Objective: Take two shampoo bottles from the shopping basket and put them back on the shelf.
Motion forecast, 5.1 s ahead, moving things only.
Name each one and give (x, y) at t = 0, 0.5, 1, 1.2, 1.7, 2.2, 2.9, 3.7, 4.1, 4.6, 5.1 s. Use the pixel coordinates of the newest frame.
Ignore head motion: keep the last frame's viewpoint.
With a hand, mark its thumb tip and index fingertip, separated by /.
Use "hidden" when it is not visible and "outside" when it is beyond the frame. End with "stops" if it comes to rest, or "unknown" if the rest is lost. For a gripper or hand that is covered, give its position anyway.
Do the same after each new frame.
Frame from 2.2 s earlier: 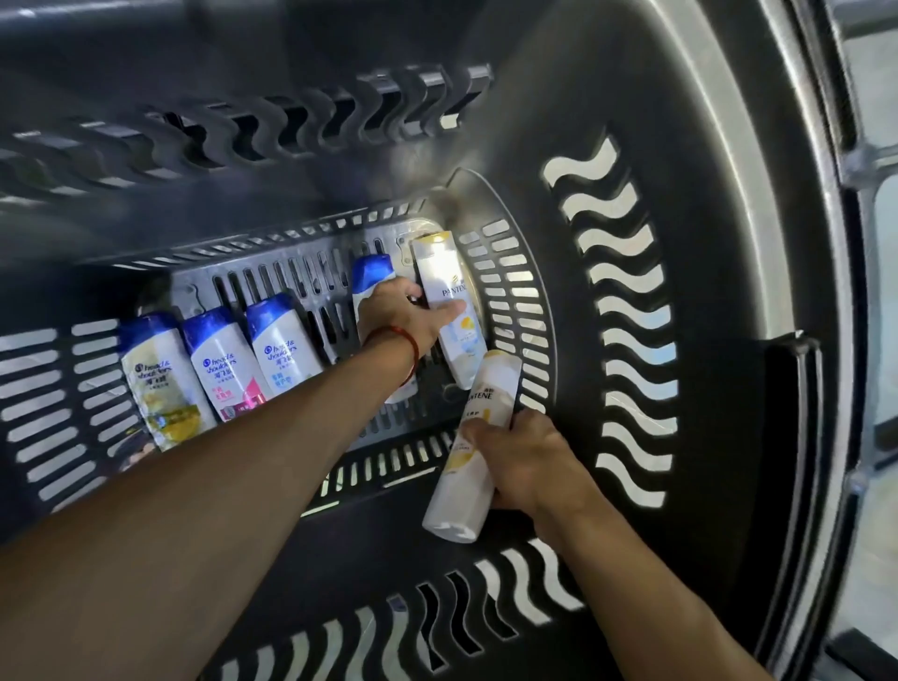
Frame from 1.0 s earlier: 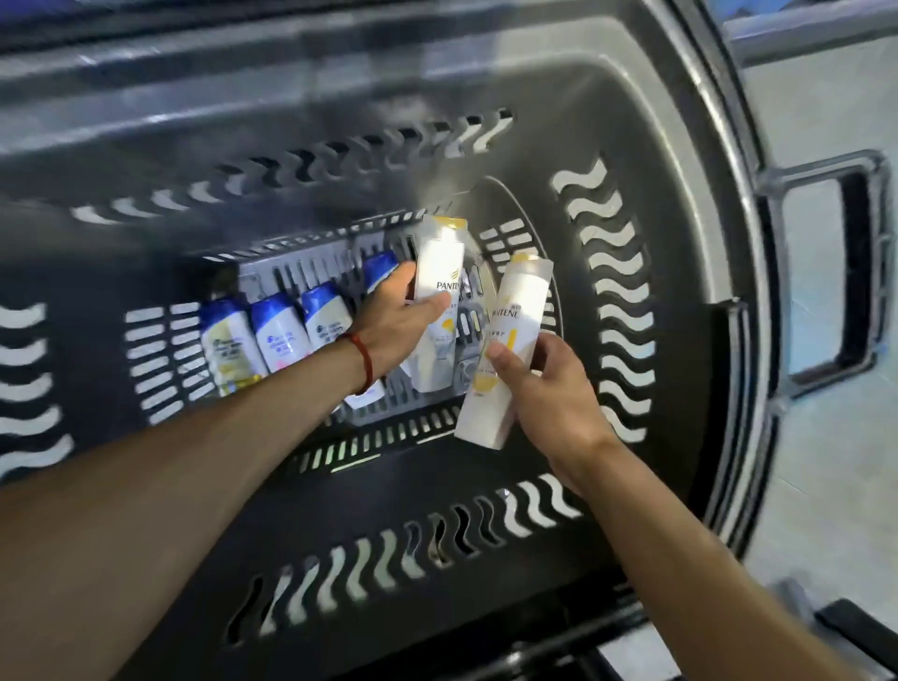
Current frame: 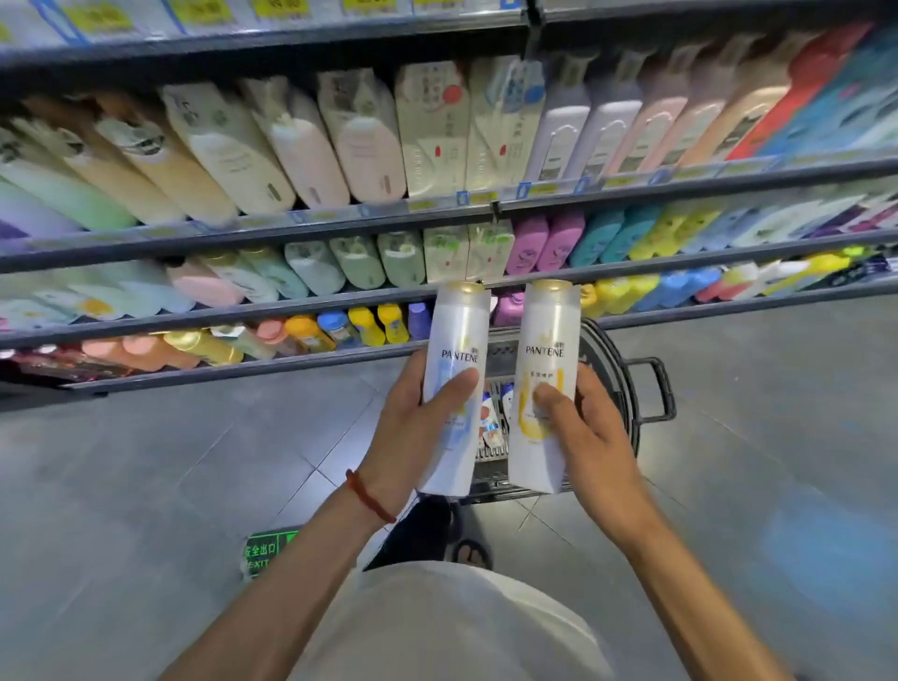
white Pantene bottle with yellow label: (544, 386) (235, 472) hidden hidden hidden hidden hidden hidden hidden hidden hidden
white Pantene bottle with light blue label: (453, 389) (5, 543) hidden hidden hidden hidden hidden hidden hidden hidden hidden
left hand: (467, 375)/(467, 353) (30, 504)/(52, 455) unknown
right hand: (540, 388)/(529, 372) (238, 464)/(215, 404) unknown

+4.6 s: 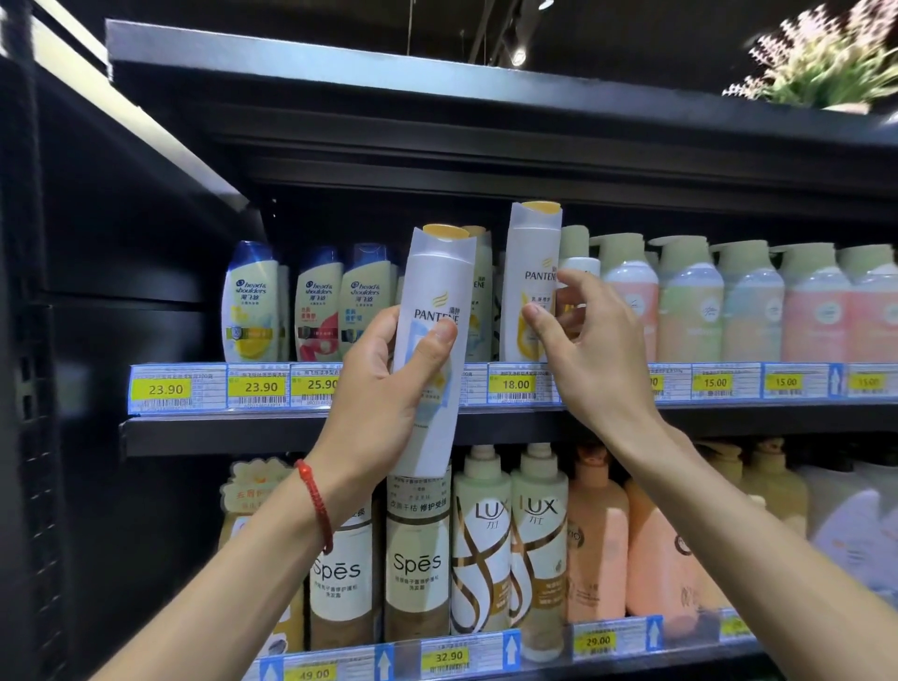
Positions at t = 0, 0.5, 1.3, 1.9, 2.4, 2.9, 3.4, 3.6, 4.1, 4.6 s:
white Pantene bottle with light blue label: (431, 351) (432, 352) (434, 357) (487, 271) (506, 256) (480, 281) (480, 282) (479, 284) (487, 285) (501, 288)
left hand: (445, 322)/(447, 319) (447, 323)/(449, 323) (449, 332)/(452, 325) (500, 261)/(484, 234) (521, 260)/(493, 231) (494, 278)/(456, 270) (489, 305)/(457, 273) (484, 304)/(455, 277) (482, 319)/(455, 283) (515, 524)/(497, 452)
right hand: (529, 300)/(554, 267) (532, 316)/(549, 281) (502, 325)/(546, 285) (538, 386)/(541, 360) (551, 419)/(548, 360) (547, 418)/(549, 361) (548, 426)/(550, 360) (547, 426)/(550, 359) (547, 426)/(555, 359) (612, 521)/(615, 449)

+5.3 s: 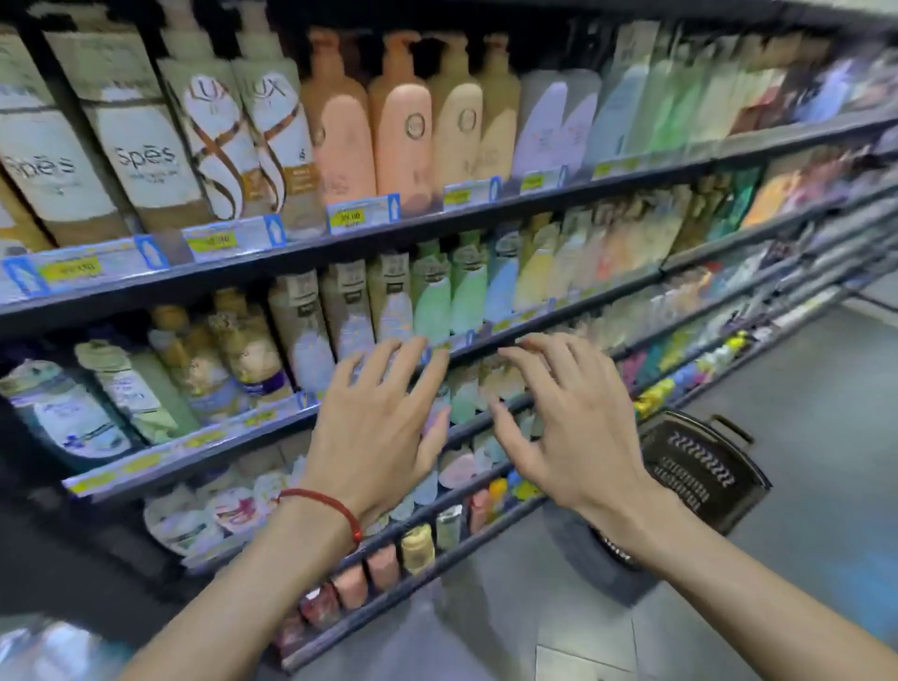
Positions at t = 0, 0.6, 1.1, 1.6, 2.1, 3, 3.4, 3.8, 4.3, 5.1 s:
Head & Shoulders bottle with navy label: hidden (647, 504) (647, 504) (647, 504) (647, 504) (647, 504) (644, 506) (657, 502) (666, 502) (684, 482)
Head & Shoulders bottle with teal and orange label: hidden (637, 520) (637, 520) (637, 520) (637, 520) (637, 520) (637, 520) (636, 520) (638, 522) (665, 498)
left hand: (440, 409)/(429, 358) (758, 514)/(727, 474) (794, 450)/(762, 429) (757, 388)/(735, 375) (756, 391)/(733, 386) (654, 496)/(640, 497) (647, 506)/(635, 510) (650, 520)/(630, 517) (649, 522)/(628, 519) (674, 494)/(663, 496)
right hand: (501, 402)/(513, 354) (829, 520)/(828, 486) (850, 460)/(848, 438) (801, 385)/(794, 371) (771, 385)/(752, 375) (666, 492)/(660, 485) (647, 513)/(644, 504) (657, 508)/(659, 500) (666, 507)/(668, 500) (684, 487)/(685, 483)

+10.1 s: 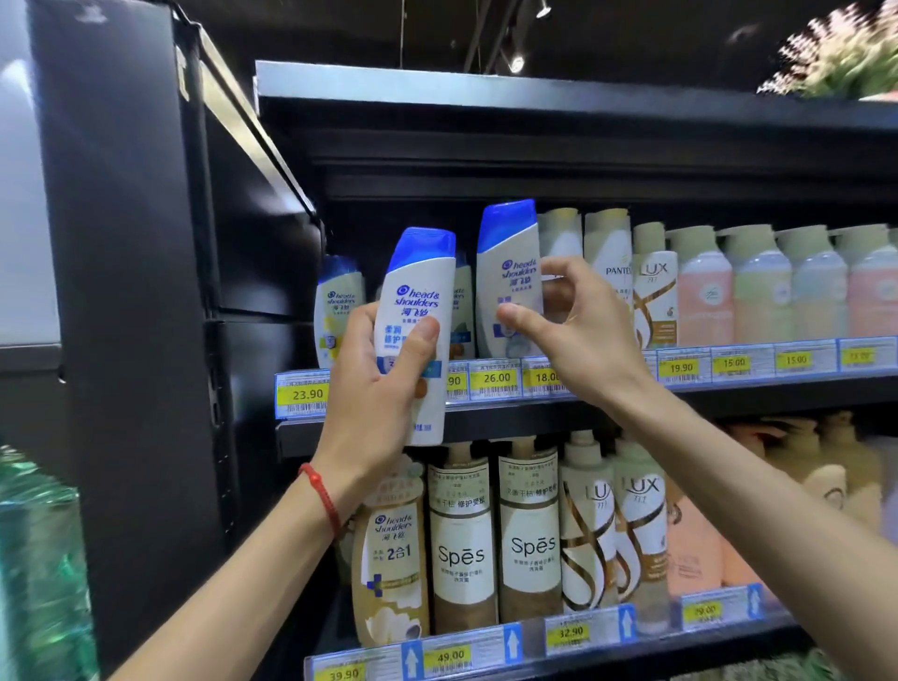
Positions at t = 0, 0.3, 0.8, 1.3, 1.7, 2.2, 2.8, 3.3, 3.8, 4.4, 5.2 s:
Head & Shoulders bottle with teal and orange label: (414, 337) (418, 340) (419, 345) (419, 346) (426, 337) (485, 253) (467, 291) (461, 296) (458, 298) (476, 298) hidden
left hand: (428, 316)/(416, 312) (431, 321)/(418, 314) (434, 325)/(421, 320) (435, 327)/(419, 320) (441, 323)/(428, 316) (507, 249)/(474, 231) (485, 298)/(453, 288) (472, 314)/(437, 291) (471, 317)/(440, 287) (493, 400)/(466, 332) outside
right hand: (505, 305)/(529, 269) (506, 314)/(533, 276) (507, 313)/(549, 271) (523, 325)/(544, 284) (538, 344)/(546, 314) (565, 414)/(562, 352) (561, 414)/(563, 354) (560, 415)/(565, 354) (561, 415)/(567, 353) (570, 433)/(573, 361) outside

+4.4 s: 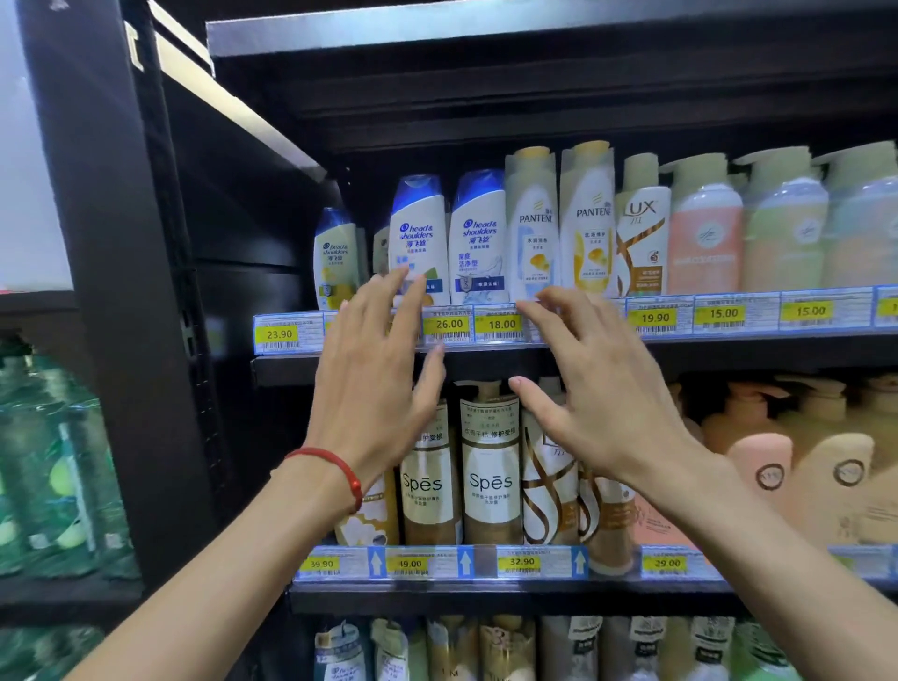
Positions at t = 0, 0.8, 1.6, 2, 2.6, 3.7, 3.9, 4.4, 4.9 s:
left hand: (435, 342)/(412, 277) outside unknown
right hand: (517, 378)/(530, 307) outside unknown

